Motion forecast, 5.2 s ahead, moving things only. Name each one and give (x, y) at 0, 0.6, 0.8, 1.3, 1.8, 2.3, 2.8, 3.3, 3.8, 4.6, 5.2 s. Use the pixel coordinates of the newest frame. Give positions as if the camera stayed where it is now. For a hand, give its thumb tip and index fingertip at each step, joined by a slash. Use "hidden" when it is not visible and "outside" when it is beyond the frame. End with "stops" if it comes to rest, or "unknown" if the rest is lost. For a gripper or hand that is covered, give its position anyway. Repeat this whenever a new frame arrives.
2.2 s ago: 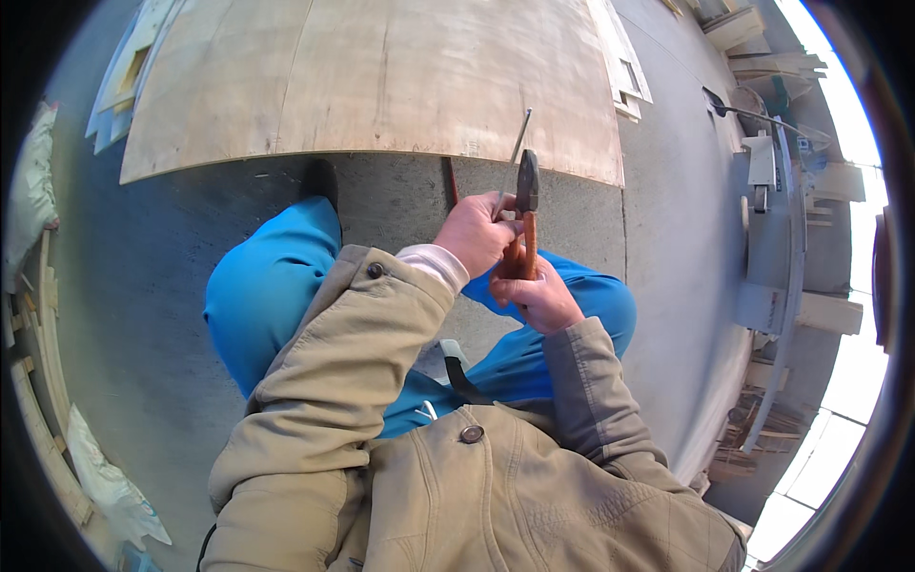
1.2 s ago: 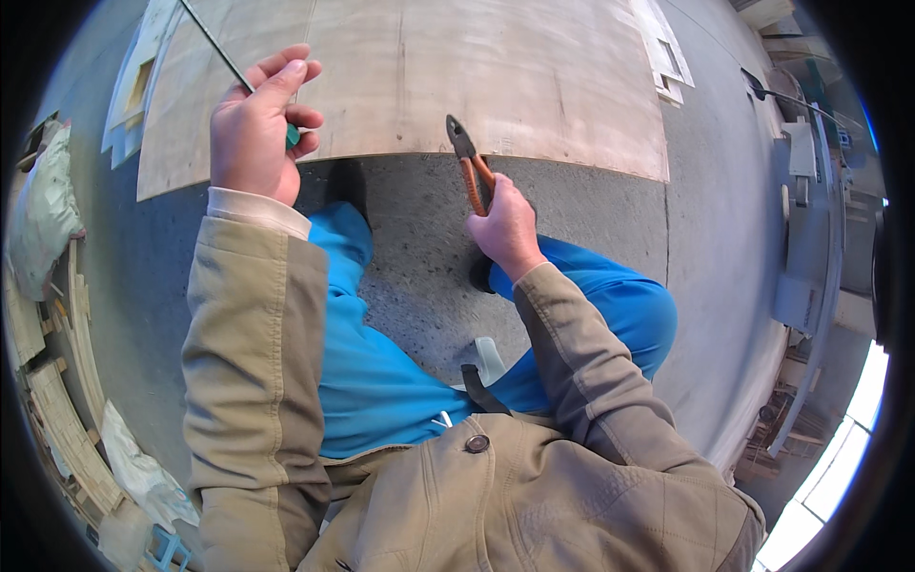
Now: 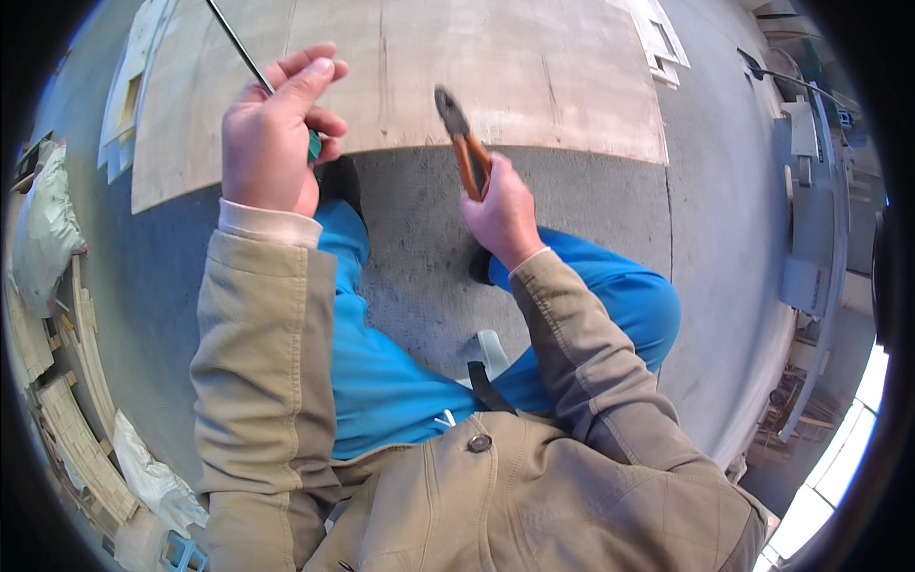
green-handled screwdriver: (265, 86) (261, 78) (262, 82) (262, 85) (262, 90) (264, 88) (277, 89) (405, 189) (424, 203) (432, 201) (430, 200)
orange-handled pliers: (465, 144) (515, 96) (456, 159) (462, 156) (470, 144) (458, 146) (467, 156) (561, 175) (559, 188) (528, 192) (523, 193)
left hand: (319, 57)/(325, 52) (319, 54)/(326, 46) (321, 56)/(327, 51) (321, 59)/(327, 54) (320, 59)/(329, 53) (322, 61)/(331, 56) (330, 69)/(340, 66) (409, 203)/(416, 222) (424, 216)/(434, 228) (435, 210)/(446, 222) (433, 209)/(444, 223)
right hand: (466, 189)/(487, 158) (475, 165)/(512, 140) (457, 193)/(481, 169) (460, 198)/(484, 172) (458, 192)/(486, 177) (456, 196)/(480, 181) (475, 211)/(495, 195) (525, 239)/(545, 224) (530, 248)/(543, 231) (511, 255)/(527, 240) (509, 257)/(527, 242)

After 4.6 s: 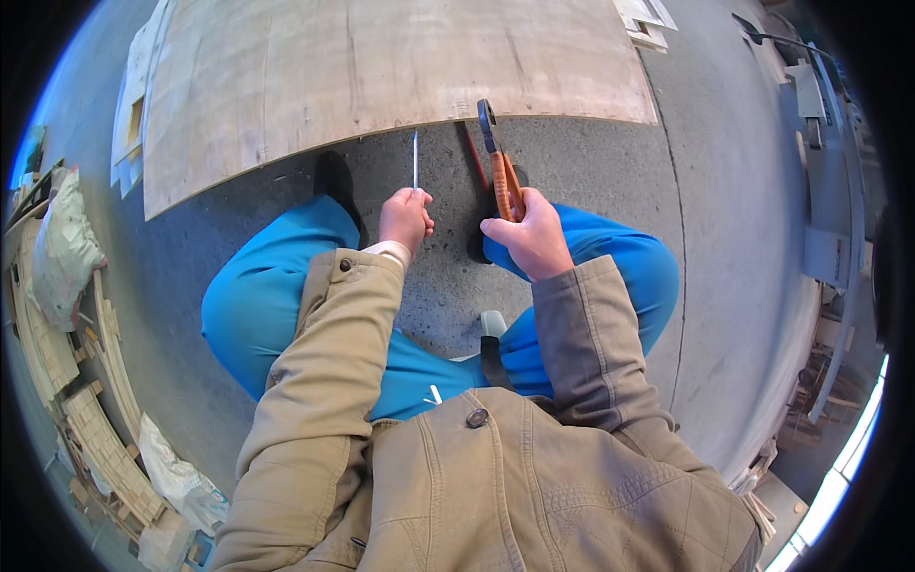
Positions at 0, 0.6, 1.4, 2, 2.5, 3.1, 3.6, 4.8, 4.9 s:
green-handled screwdriver: (415, 182) (412, 180) (418, 175) (417, 195) (409, 196) (413, 193) (347, 75) (363, 58) (363, 58)
orange-handled pliers: (497, 159) (494, 161) (517, 127) (453, 155) (572, 159) (592, 177) (542, 142) (497, 122) (496, 124)
left hand: (418, 190)/(430, 201) (416, 190)/(428, 201) (424, 182)/(435, 195) (423, 205)/(433, 215) (413, 206)/(423, 216) (424, 207)/(427, 213) (365, 84)/(376, 88) (376, 65)/(393, 71) (377, 64)/(394, 71)
right hand: (486, 222)/(505, 208) (484, 224)/(505, 210) (476, 156)/(487, 124) (496, 185)/(498, 166) (549, 222)/(567, 195) (553, 230)/(559, 213) (585, 172)/(577, 149) (535, 140)/(534, 120) (535, 143)/(534, 123)

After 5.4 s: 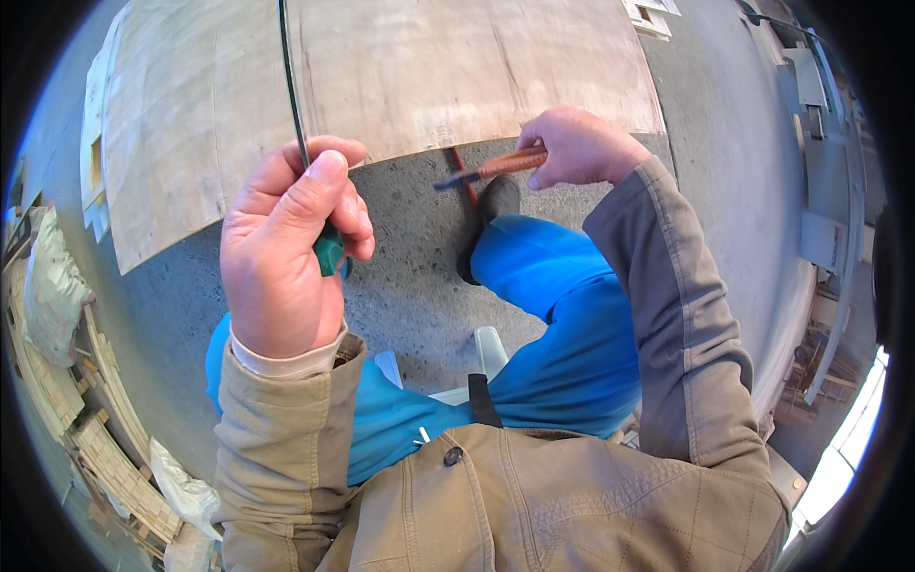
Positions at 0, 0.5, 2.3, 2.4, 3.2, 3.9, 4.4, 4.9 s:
green-handled screwdriver: (300, 140) hidden (278, 131) (279, 133) (307, 118) (305, 123) hidden hidden
orange-handled pliers: (489, 170) (478, 124) (434, 231) (430, 234) (436, 200) stops
right hand: (534, 183)/(529, 151) (523, 160)/(524, 125) (450, 271)/(440, 264) (441, 277)/(430, 271) (437, 222)/(412, 227) (437, 222)/(415, 227) (439, 222)/(417, 226) (444, 215)/(420, 220)

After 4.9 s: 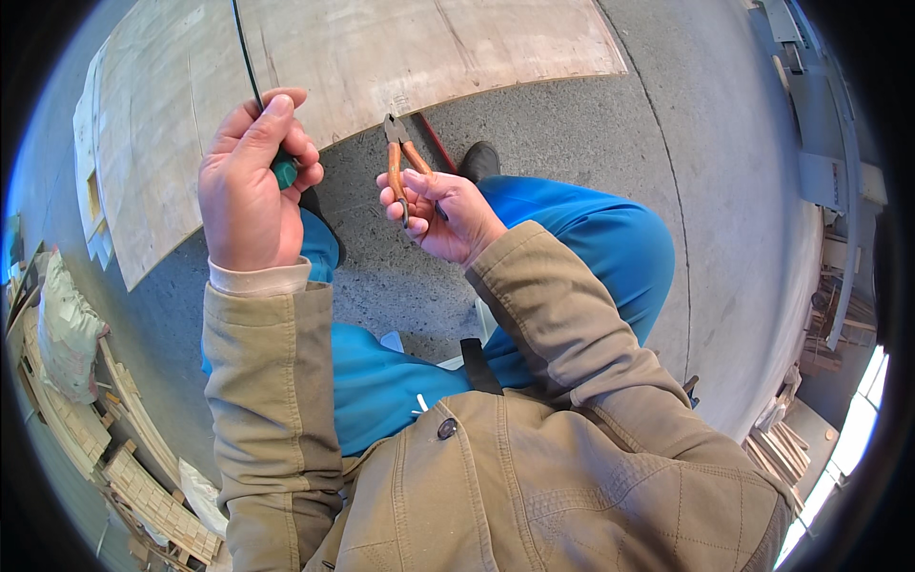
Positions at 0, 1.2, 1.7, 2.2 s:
right hand: (408, 172)/(387, 181) (397, 176)/(384, 183) (398, 171)/(379, 177) (377, 181)/(368, 185)

